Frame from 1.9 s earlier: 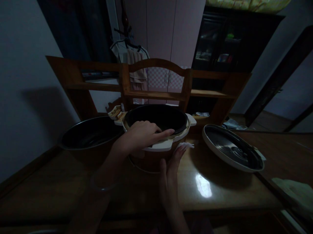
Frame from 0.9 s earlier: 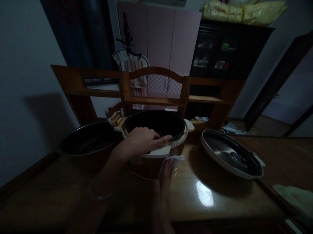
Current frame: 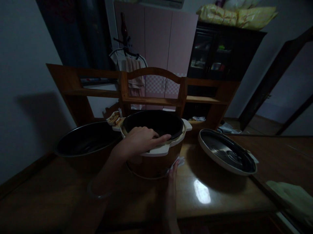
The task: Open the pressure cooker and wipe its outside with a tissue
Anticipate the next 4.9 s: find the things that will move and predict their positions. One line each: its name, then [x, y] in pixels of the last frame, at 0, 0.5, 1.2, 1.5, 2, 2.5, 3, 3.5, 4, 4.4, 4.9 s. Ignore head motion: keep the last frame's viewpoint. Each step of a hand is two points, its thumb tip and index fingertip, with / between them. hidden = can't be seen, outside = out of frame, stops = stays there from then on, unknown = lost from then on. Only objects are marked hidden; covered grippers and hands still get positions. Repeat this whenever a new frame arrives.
white tissue: [178, 162] [181, 149] [151, 162] [150, 173] [174, 167] [179, 161] [180, 157] [182, 151] [173, 169] [158, 179] [165, 177]
right hand: [171, 172]/[180, 160] [163, 169]/[174, 153] [149, 184]/[144, 167] [155, 194]/[148, 183] [174, 194]/[169, 176] [167, 188]/[174, 166] [170, 176]/[178, 160] [162, 170]/[176, 154] [162, 179]/[174, 167] [137, 197]/[156, 181] [153, 191]/[168, 175]

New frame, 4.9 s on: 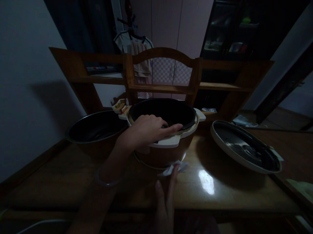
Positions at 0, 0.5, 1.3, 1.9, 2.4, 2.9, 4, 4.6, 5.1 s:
white tissue: [174, 168] [190, 144] [157, 159] [169, 157] [171, 149] [166, 157] [169, 164] [188, 147] [184, 148]
right hand: [161, 181]/[176, 167] [162, 167]/[179, 149] [153, 181]/[147, 167] [159, 181]/[160, 164] [156, 173]/[158, 152] [153, 183]/[158, 163] [156, 205]/[164, 176] [161, 175]/[177, 155] [162, 173]/[173, 153]

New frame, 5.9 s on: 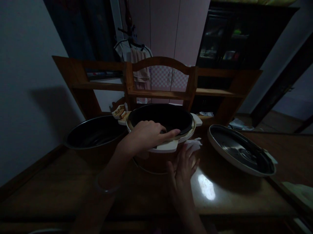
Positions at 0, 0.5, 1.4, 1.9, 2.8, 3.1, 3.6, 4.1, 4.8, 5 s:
white tissue: [193, 144] [177, 156] [193, 144] [180, 154] [177, 156] [189, 144] [177, 155] [152, 158] [160, 164] [160, 168]
left hand: [178, 133]/[167, 135] [177, 133]/[167, 135] [177, 132]/[167, 135] [178, 132]/[165, 137] [178, 133]/[166, 137] [178, 133]/[168, 136] [174, 135]/[170, 135] [178, 133]/[167, 136] [172, 135]/[173, 132] [176, 133]/[166, 135]
right hand: [169, 164]/[184, 148] [153, 177]/[166, 158] [172, 160]/[187, 146] [158, 173]/[175, 155] [153, 174]/[172, 156] [163, 162]/[183, 147] [150, 177]/[165, 158] [145, 183]/[145, 164] [154, 186]/[152, 171] [156, 190]/[153, 176]

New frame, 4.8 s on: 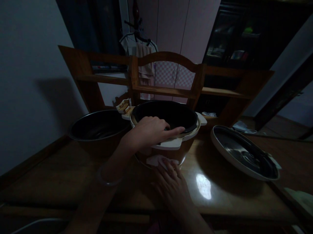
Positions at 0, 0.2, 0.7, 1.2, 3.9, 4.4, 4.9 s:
white tissue: [161, 161] [161, 165] [175, 162] [195, 144] hidden [190, 153] [185, 156]
left hand: [176, 133]/[177, 130] [181, 131]/[169, 133] [182, 131]/[168, 134] [181, 131]/[169, 133] [188, 135]/[193, 127] [166, 127]/[168, 125] [163, 128]/[170, 123]
right hand: [154, 182]/[153, 167] [156, 186]/[154, 172] [169, 185]/[169, 167] [176, 165]/[188, 147] unknown

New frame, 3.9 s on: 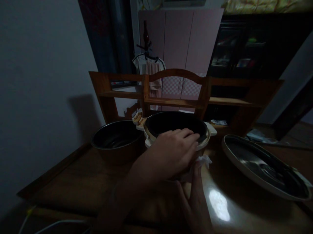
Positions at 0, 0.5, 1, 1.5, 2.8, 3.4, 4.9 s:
white tissue: hidden [201, 164] [197, 167] [199, 160] [203, 158] [184, 180] [171, 180]
left hand: [199, 146]/[203, 138] [177, 137]/[178, 135] [173, 138]/[180, 133] [173, 138]/[178, 134] [173, 140]/[182, 133] [177, 137]/[182, 132] [178, 137]/[182, 133]

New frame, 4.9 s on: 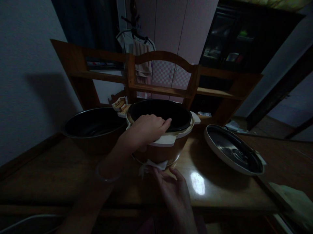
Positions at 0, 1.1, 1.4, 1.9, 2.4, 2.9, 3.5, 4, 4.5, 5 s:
white tissue: [154, 166] [181, 154] [182, 151] [179, 148] [188, 139] [182, 147] [175, 154] [184, 145] [175, 155] [180, 147]
right hand: [170, 168]/[161, 163] [173, 162]/[193, 153] [167, 161]/[188, 147] [157, 165]/[180, 150] [171, 152]/[190, 140] [164, 161]/[182, 149] [157, 170]/[174, 155] [166, 160]/[185, 146] [154, 175]/[172, 158] [165, 163]/[182, 147]

